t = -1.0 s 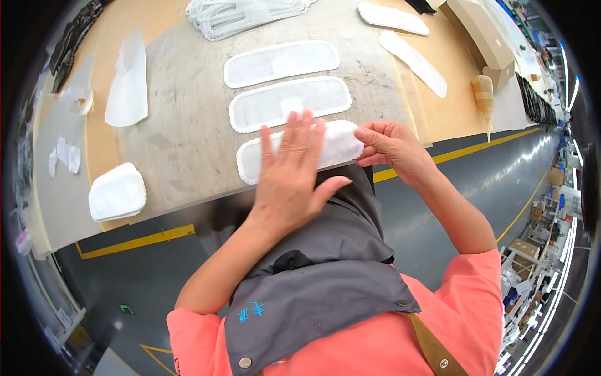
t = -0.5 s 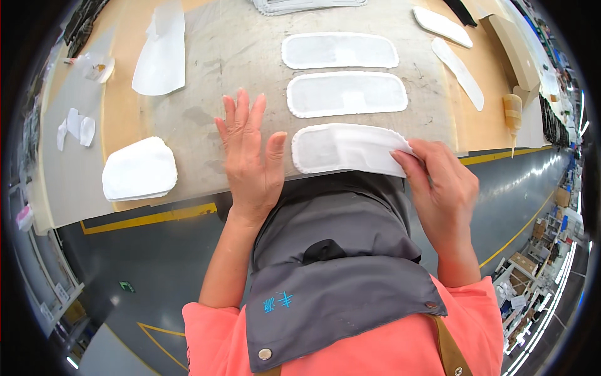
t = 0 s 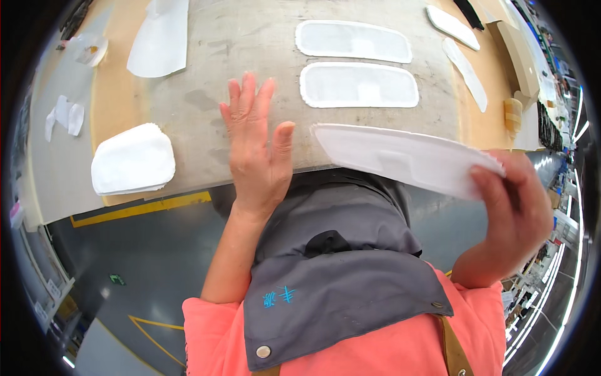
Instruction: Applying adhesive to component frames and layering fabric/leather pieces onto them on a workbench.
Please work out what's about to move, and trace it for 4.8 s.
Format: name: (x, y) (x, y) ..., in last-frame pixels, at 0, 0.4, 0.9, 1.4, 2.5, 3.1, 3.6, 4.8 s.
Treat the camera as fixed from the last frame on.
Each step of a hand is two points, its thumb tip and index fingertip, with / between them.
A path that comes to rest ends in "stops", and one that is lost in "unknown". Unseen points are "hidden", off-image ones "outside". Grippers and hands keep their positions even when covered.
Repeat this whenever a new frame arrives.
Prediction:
white oblong fabric pad: (404, 160) (413, 136) (407, 141) (407, 141) (407, 141) hidden hidden hidden
white oblong fabric pad: (360, 86) (360, 86) (360, 86) (357, 87) (399, 88) (417, 136) stops
left hand: (293, 123)/(269, 83) (288, 125)/(270, 88) (338, 130)/(329, 94) (381, 126)/(381, 89) (296, 91)/(272, 57) (384, 143)/(379, 113) (372, 125)/(369, 95) (378, 61)/(380, 38)
right hand: (467, 163)/(481, 150) (454, 130)/(451, 131) (412, 115)/(412, 108) (415, 114)/(418, 111) (447, 97)/(458, 80) (447, 131)/(449, 131) (435, 94)/(441, 84) (413, 47)/(417, 45)

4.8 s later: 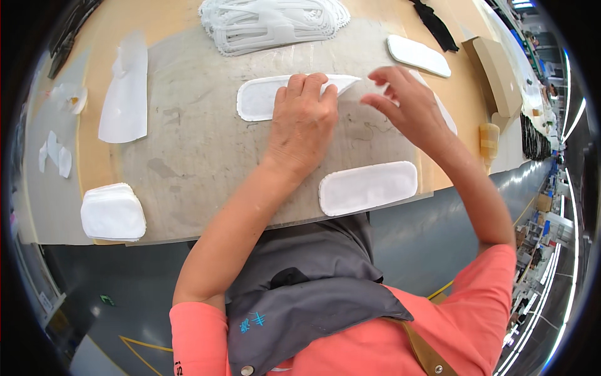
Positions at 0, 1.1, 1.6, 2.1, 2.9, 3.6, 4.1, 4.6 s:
white oblong fabric pad: (293, 95) (255, 90) (367, 174) (370, 184) (386, 219) (102, 223) (108, 213) (108, 213)
left hand: (330, 110)/(331, 85) (220, 122)/(214, 106) (319, 171)/(315, 143) (324, 188)/(323, 158) (341, 205)/(348, 169) (84, 224)/(76, 214) (96, 216)/(81, 203) (239, 90)/(216, 52)
right hand: (364, 92)/(371, 88) (314, 56)/(334, 48) (438, 152)/(436, 146) (410, 171)/(423, 158) (433, 222)/(440, 215) (130, 214)/(127, 187) (314, 61)/(318, 47) (327, 13)/(332, 10)

